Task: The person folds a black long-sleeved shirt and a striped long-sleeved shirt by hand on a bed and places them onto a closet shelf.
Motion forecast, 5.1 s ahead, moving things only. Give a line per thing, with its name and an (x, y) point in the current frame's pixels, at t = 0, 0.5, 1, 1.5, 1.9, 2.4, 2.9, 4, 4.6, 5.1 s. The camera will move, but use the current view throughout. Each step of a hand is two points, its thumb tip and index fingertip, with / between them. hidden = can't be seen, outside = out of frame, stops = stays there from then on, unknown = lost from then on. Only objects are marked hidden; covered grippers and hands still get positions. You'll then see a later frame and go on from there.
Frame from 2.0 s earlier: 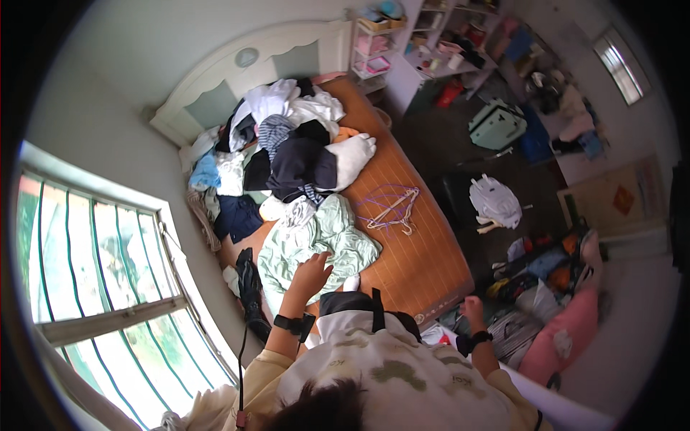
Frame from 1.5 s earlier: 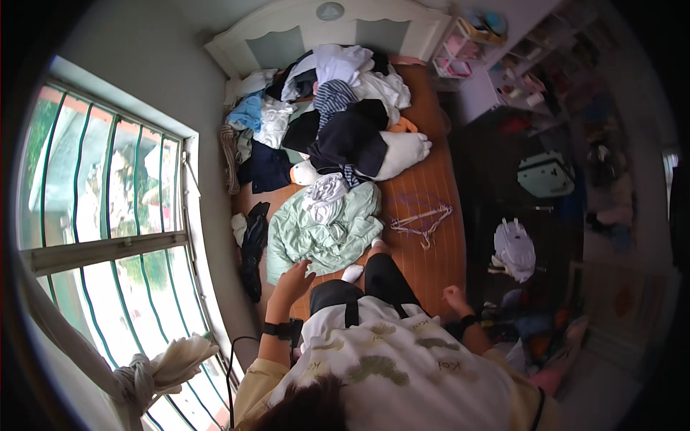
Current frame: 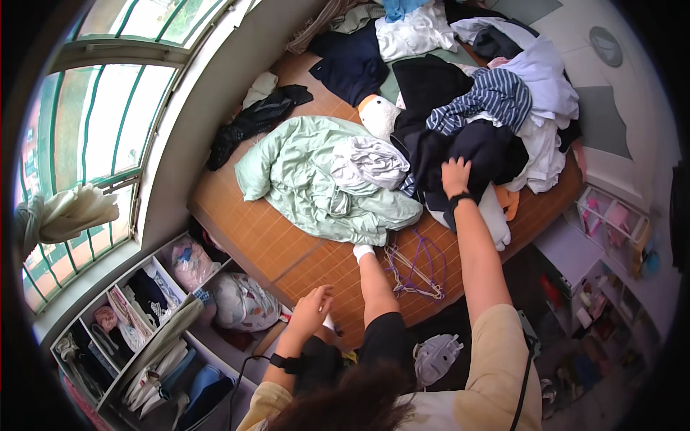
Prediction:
black long-sleeved shirt: (474, 158) (453, 248) (303, 410) outside outside outside outside outside (277, 429) (306, 422)
left hand: (333, 301)/(331, 290) (340, 332)/(336, 316) (284, 399)/(274, 392) outside outside outside (206, 429)/(198, 426) outside (212, 419)/(212, 405) (241, 406)/(254, 400)
right hand: (446, 169)/(446, 169) (450, 283)/(461, 280) (353, 417)/(349, 407) outside (314, 423)/(295, 409) unknown

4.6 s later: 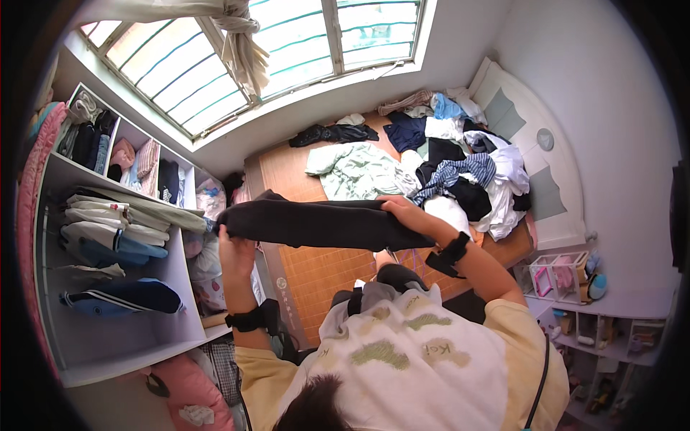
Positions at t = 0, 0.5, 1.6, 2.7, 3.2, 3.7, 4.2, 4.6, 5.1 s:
black long-sleeved shirt: (321, 223) (343, 237) (360, 263) (221, 267) (246, 246) (279, 263) (287, 223) (299, 221) (303, 223)
left hand: (220, 223)/(237, 212) (259, 235)/(279, 234) (323, 322)/(321, 323) (161, 301)/(155, 287) (188, 273)/(188, 274) (224, 306)/(223, 305) (239, 213)/(236, 216) (278, 234)/(272, 227) (262, 269)/(262, 269)
right hand: (382, 207)/(372, 208) (387, 217)/(385, 219) (414, 227)/(411, 226) (259, 250)/(248, 234) (321, 218)/(323, 215) (357, 266)/(354, 262) (323, 169)/(321, 168) (315, 205)/(310, 196) (317, 239)/(312, 229)

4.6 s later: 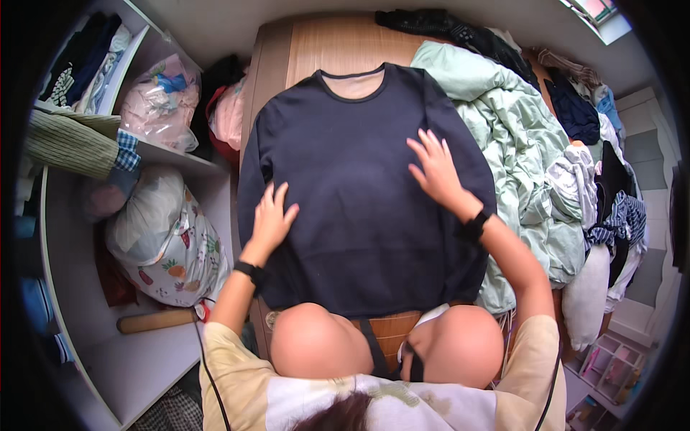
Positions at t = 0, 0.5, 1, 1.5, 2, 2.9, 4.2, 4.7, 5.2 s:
black long-sleeved shirt: (361, 192) (360, 194) (362, 199) (366, 197) (345, 215) (354, 216) (340, 221) (345, 216) (345, 216)
left hand: (294, 206)/(284, 184) (240, 261)/(241, 260) (340, 221)/(350, 213) (295, 227)/(281, 220) (299, 318)/(293, 310) (255, 195)/(270, 180) (238, 201)/(236, 188) (237, 220)/(241, 213) (241, 221)/(243, 199)
right hand: (414, 166)/(412, 140) (390, 251)/(386, 224) (361, 229)/(347, 199) (442, 190)/(443, 184) (408, 250)/(411, 244) (382, 307)/(370, 299) (421, 98)/(424, 80) (385, 185)/(397, 138) (373, 213)/(379, 210)

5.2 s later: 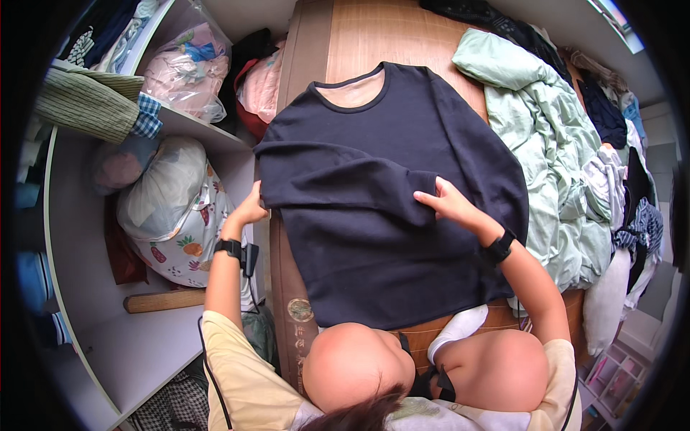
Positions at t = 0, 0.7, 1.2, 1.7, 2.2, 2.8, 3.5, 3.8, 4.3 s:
black long-sleeved shirt: (379, 196) (389, 192) (389, 192) (385, 193) (380, 197) (381, 202) (397, 199) stops
left hand: (263, 200)/(266, 176) (281, 137)/(274, 121) (271, 130)/(272, 132) (263, 128)/(258, 131) (300, 234)/(282, 218) (282, 218)/(275, 222) (279, 207)/(272, 197) (378, 253)/(392, 228) (404, 262)/(411, 248)
right hand: (414, 193)/(418, 191) (444, 240)/(454, 239) (461, 254)/(463, 245) (469, 255)/(472, 238) (435, 303)/(430, 291) (446, 324)/(446, 321) (518, 260)/(529, 248) (519, 245)/(525, 241) (507, 259)/(514, 249)

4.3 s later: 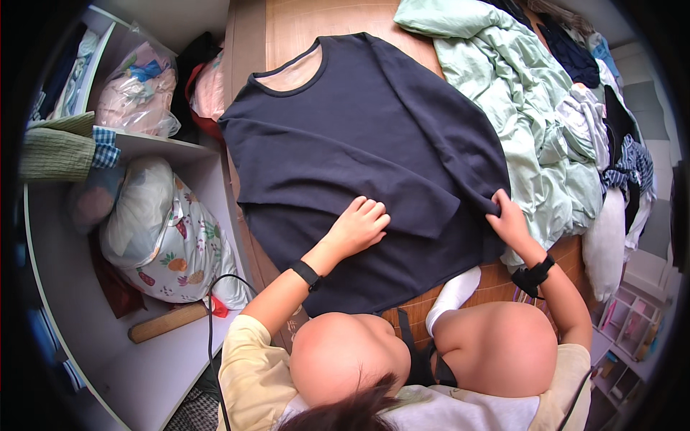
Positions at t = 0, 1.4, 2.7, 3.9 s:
left hand: (382, 234)/(385, 219) (354, 254)/(352, 239) (328, 256)/(319, 254) (302, 277)/(297, 287)
right hand: (492, 215)/(497, 204) (431, 104)/(432, 109) (391, 36)/(385, 25) (389, 130)/(380, 98)

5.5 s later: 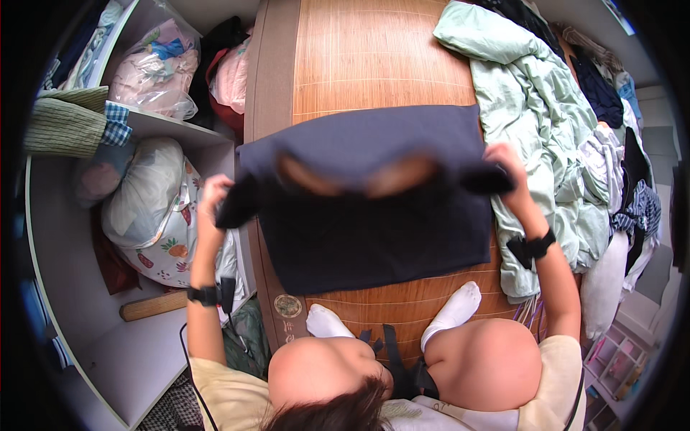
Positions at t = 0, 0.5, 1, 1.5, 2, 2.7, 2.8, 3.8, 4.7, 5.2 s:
black long-sleeved shirt: (367, 194) (366, 200) (369, 199) (370, 193) (371, 196) (376, 181) (375, 180) (373, 184) (373, 181) (377, 190)
left hand: (233, 199)/(232, 192) (262, 218)/(255, 209) (265, 181)/(262, 179) (255, 155)/(255, 152) (277, 159)/(272, 131) (277, 235)/(291, 203) (282, 237)/(296, 205) (370, 190)/(365, 154) (260, 206)/(256, 202) (267, 204)/(270, 184)
right hand: (493, 165)/(493, 152) (465, 178)/(478, 161) (457, 154)/(466, 151) (452, 119)/(463, 113) (436, 131)/(432, 99) (487, 190)/(467, 165) (486, 193)/(466, 167) (420, 150)/(422, 115) (403, 166)/(431, 129) (374, 180)/(364, 153)

